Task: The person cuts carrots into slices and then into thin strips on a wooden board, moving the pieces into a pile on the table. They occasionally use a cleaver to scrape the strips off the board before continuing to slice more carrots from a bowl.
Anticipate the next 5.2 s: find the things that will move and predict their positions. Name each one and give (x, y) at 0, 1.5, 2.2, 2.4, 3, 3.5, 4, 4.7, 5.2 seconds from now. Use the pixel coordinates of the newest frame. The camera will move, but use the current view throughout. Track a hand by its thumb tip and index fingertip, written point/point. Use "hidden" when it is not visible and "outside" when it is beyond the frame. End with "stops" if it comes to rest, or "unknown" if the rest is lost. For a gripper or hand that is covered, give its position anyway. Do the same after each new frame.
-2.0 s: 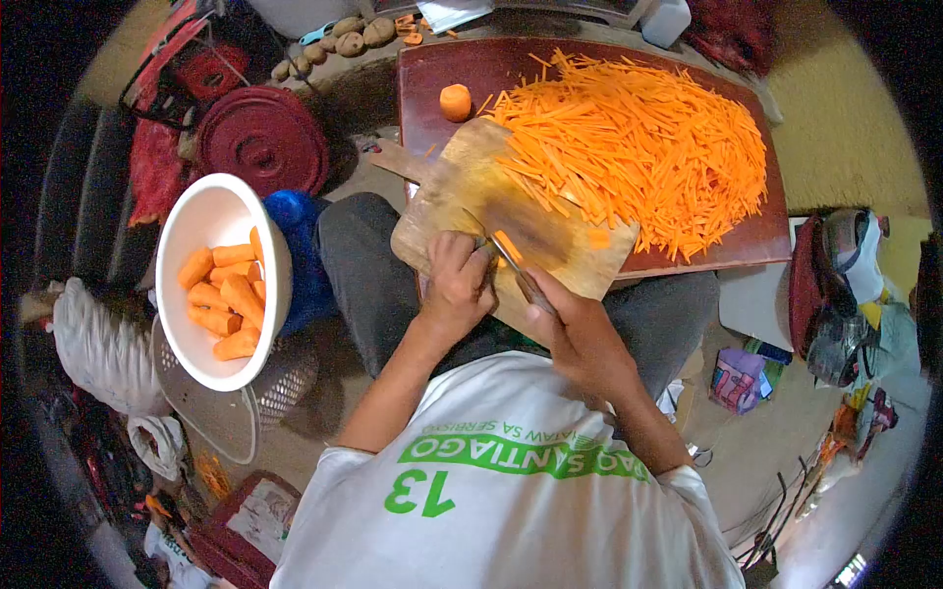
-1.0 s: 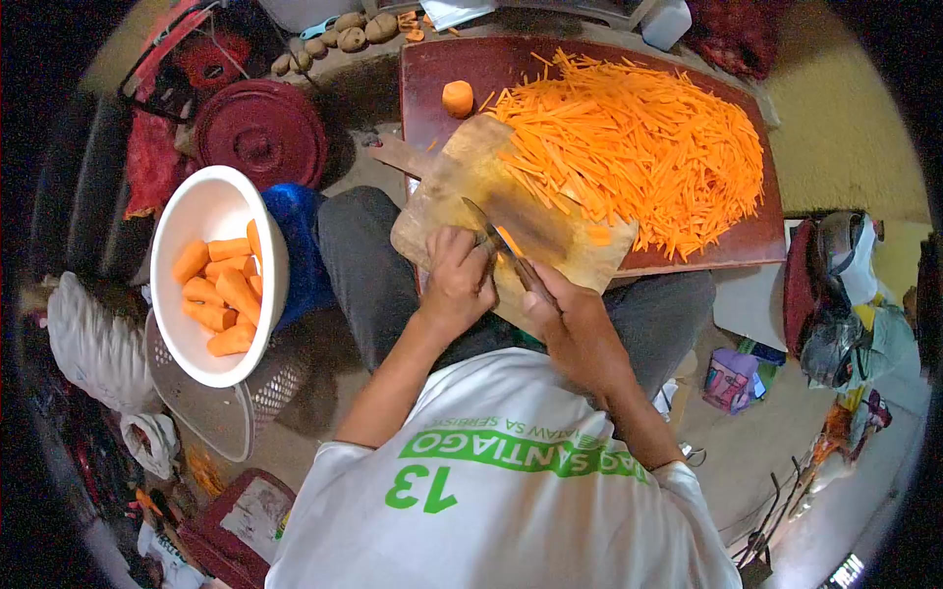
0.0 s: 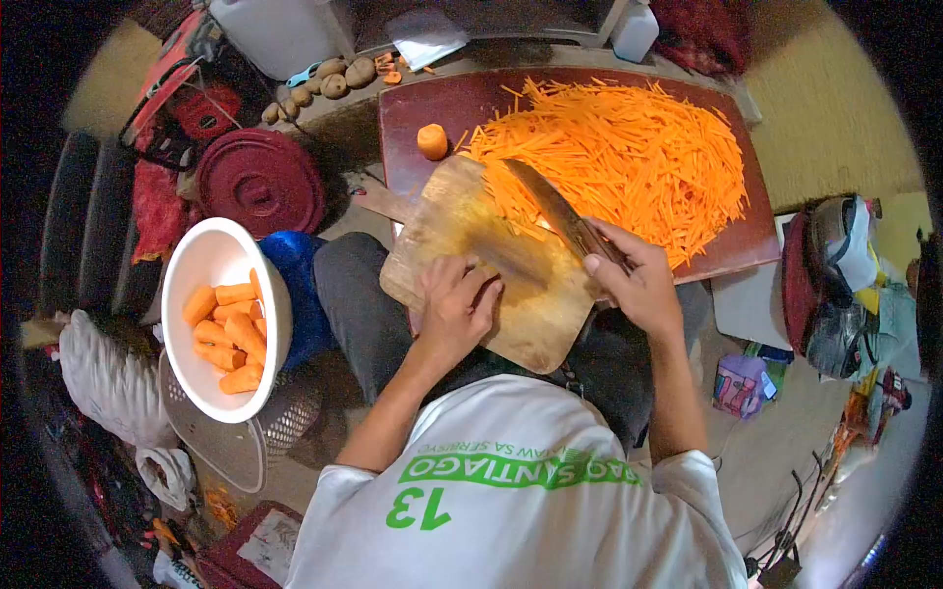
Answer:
kitchen knife with patterned blade: (564, 215) (546, 300) (517, 319) (512, 321) (498, 300) (491, 291) (505, 309) (490, 289) (490, 291)
left hand: (497, 289)/(493, 275) (489, 297)/(485, 277) (484, 308)/(481, 284) (473, 311)/(480, 285) (476, 305)/(480, 284) (475, 303)/(481, 284) (472, 318)/(485, 295) (472, 311)/(482, 284) (471, 310)/(477, 289)
right hand: (588, 263)/(585, 226) (567, 339)/(564, 310) (536, 368)/(539, 323) (533, 379)/(536, 332) (521, 345)/(515, 308) (512, 333)/(505, 305) (527, 358)/(518, 323) (509, 326)/(506, 291) (517, 329)/(510, 303)

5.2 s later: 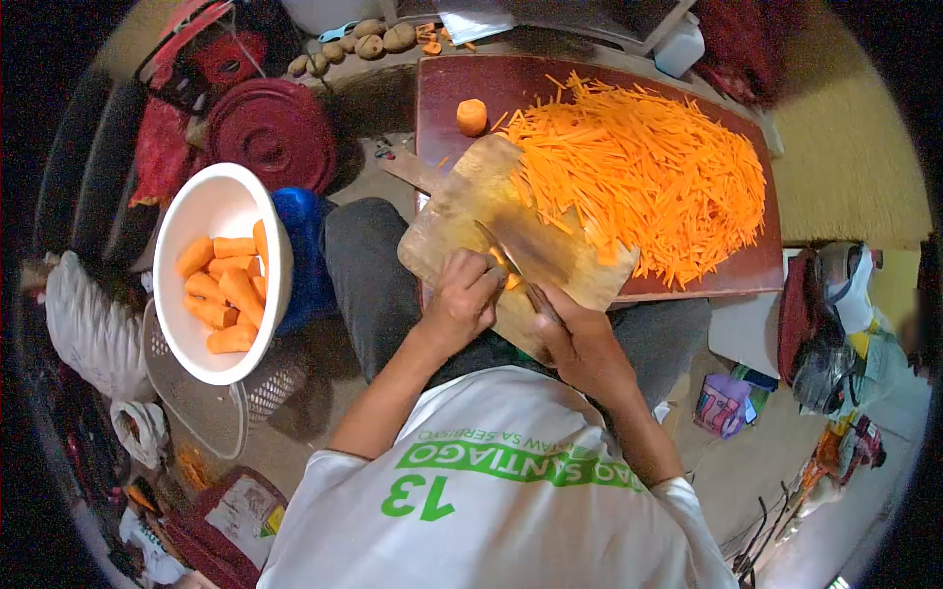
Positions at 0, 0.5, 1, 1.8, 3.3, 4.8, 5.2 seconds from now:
kitchen knife with patterned blade: (519, 277) (521, 284) (517, 283) (517, 288) (562, 218) (581, 250) (574, 276)
left hand: (490, 294)/(501, 273) (490, 292)/(502, 272) (494, 290)/(500, 274) (493, 287)/(498, 277) (514, 308)/(510, 301) (560, 210)/(571, 168) (545, 188)/(557, 160)
right hand: (542, 320)/(536, 292) (541, 333)/(534, 300) (535, 325)/(529, 295) (531, 327)/(527, 301) (583, 249)/(578, 223) (581, 294)/(569, 256) (585, 332)/(579, 291)

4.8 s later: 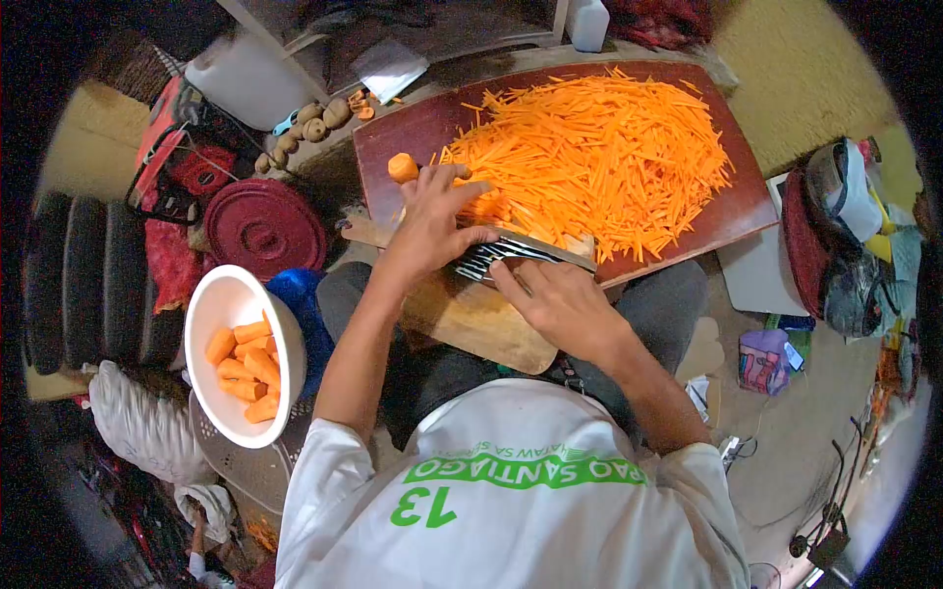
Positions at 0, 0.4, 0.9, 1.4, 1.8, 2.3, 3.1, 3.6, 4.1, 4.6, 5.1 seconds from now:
kitchen knife with patterned blade: (513, 258) (514, 283) (525, 284) (541, 315) (542, 314) (547, 313) (542, 311) (543, 313) (541, 314) (524, 300) (503, 312)
left hand: (489, 228)/(485, 186) (476, 212)/(475, 183) (486, 229)/(491, 193) (532, 256)/(532, 237) (534, 249)/(534, 235) (535, 241)/(538, 230) (496, 221)/(530, 175) (533, 230)/(540, 180) (507, 221)/(525, 186) (480, 312)/(481, 289) (481, 324)/(485, 301)
right hand: (527, 298)/(502, 268) (542, 332)/(521, 296) (553, 335)/(534, 297) (553, 360)/(543, 328) (555, 361)/(548, 326) (561, 356)/(558, 319) (558, 360)/(553, 321) (556, 362)/(552, 325) (558, 359)/(557, 324) (548, 335)/(543, 302) (530, 357)/(527, 317)

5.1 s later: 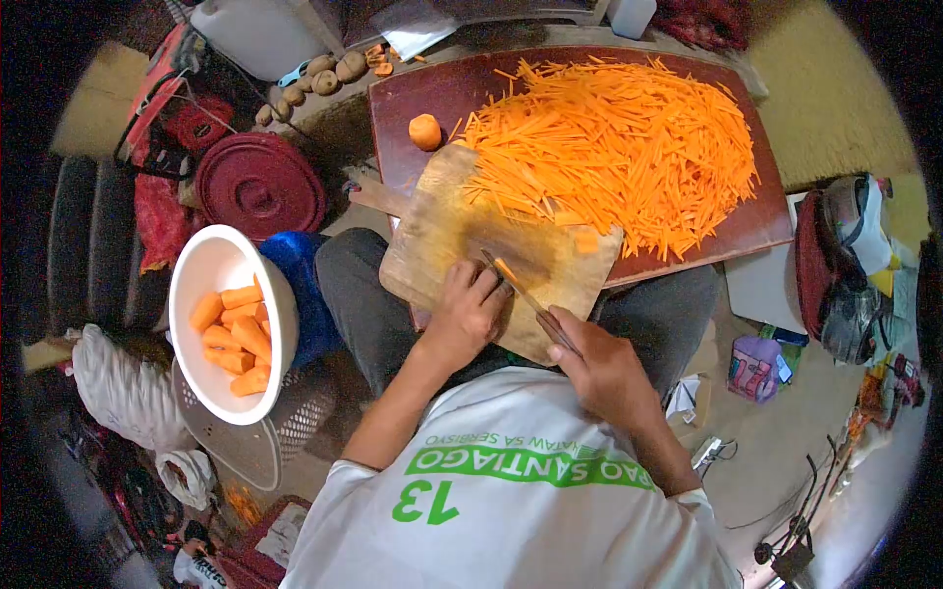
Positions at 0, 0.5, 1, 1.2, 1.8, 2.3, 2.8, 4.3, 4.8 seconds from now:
kitchen knife with patterned blade: (529, 302) (517, 285) (525, 299) (516, 287) (509, 277) (517, 289) (507, 287) (542, 236) (560, 280)
left hand: (499, 310)/(506, 285) (496, 308)/(503, 286) (499, 304)/(505, 282) (497, 305)/(503, 282) (496, 312)/(500, 283) (490, 306)/(492, 284) (491, 303)/(490, 286) (496, 242)/(486, 216) (516, 191)/(526, 168)
right hand: (555, 354)/(554, 310) (544, 331)/(540, 295) (546, 350)/(544, 309) (532, 330)/(535, 291) (532, 320)/(530, 288) (536, 329)/(533, 299) (526, 324)/(522, 297) (575, 287)/(570, 249) (581, 329)/(582, 294)

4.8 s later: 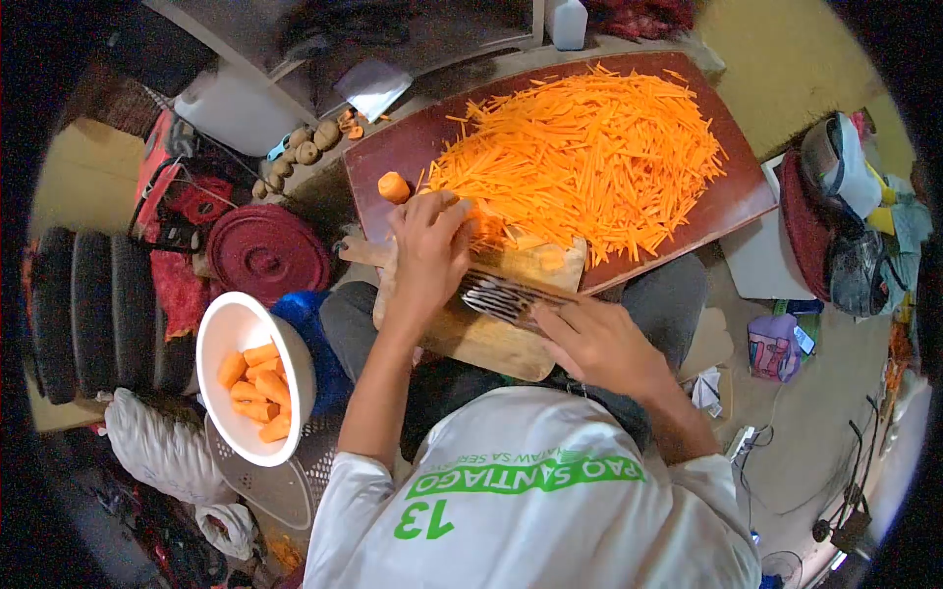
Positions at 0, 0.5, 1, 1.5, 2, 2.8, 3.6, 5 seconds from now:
kitchen knife with patterned blade: (519, 299) (591, 294) (585, 296) (471, 324) (484, 340) (451, 318) (453, 322) (506, 281)
left hand: (467, 227)/(469, 205) (530, 262)/(537, 241) (498, 273)/(505, 251) (453, 338)/(454, 321) (463, 353)/(460, 325) (460, 343)/(457, 323) (457, 347)/(452, 324) (477, 275)/(462, 246)
right hand: (548, 341)/(540, 308) (615, 346)/(618, 320) (611, 346)/(612, 326) (497, 355)/(490, 330) (515, 381)/(512, 347) (481, 355)/(475, 316) (479, 353)/(473, 331) (542, 322)/(529, 293)

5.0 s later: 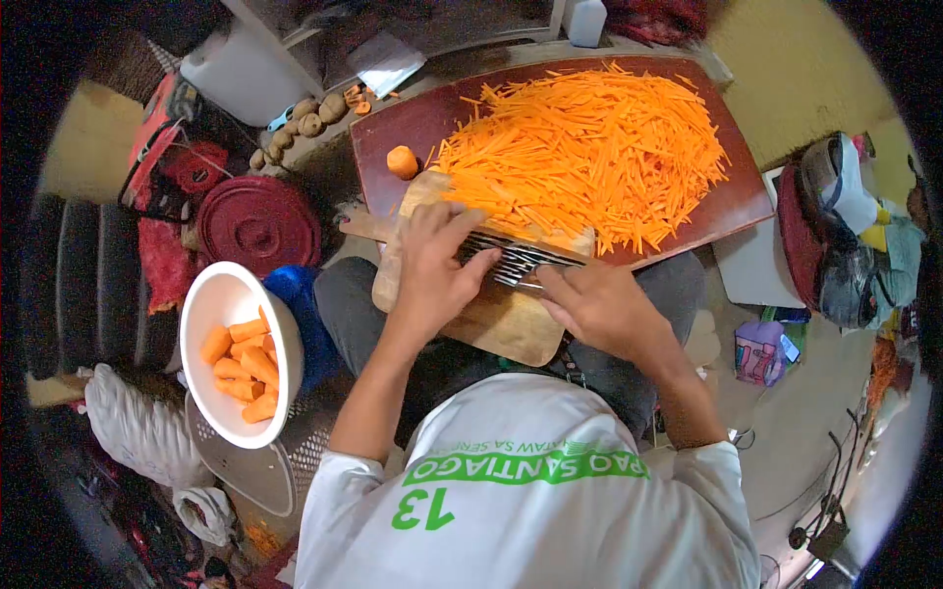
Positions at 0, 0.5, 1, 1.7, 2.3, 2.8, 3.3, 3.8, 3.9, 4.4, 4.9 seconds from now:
kitchen knife with patterned blade: (519, 261) (542, 290) (624, 303) (561, 315) (508, 331) (504, 330) (483, 316) (477, 318) (487, 324) (468, 310) (480, 315)
left hand: (493, 251)/(480, 220) (520, 237)/(510, 209) (553, 261)/(559, 241) (464, 328)/(472, 299) (477, 344)/(482, 317) (473, 341)/(478, 313) (470, 339)/(469, 312) (468, 346)/(466, 312) (467, 347)/(465, 313) (462, 336)/(461, 318) (429, 327)/(427, 316)
right hand: (552, 304)/(542, 273) (569, 330)/(561, 300) (639, 354)/(649, 329) (589, 361)/(589, 331) (541, 376)/(536, 340) (533, 364)/(526, 335) (519, 351)/(512, 325) (516, 351)/(510, 331) (519, 356)/(513, 336) (506, 341)/(496, 317) (522, 332)/(511, 312)

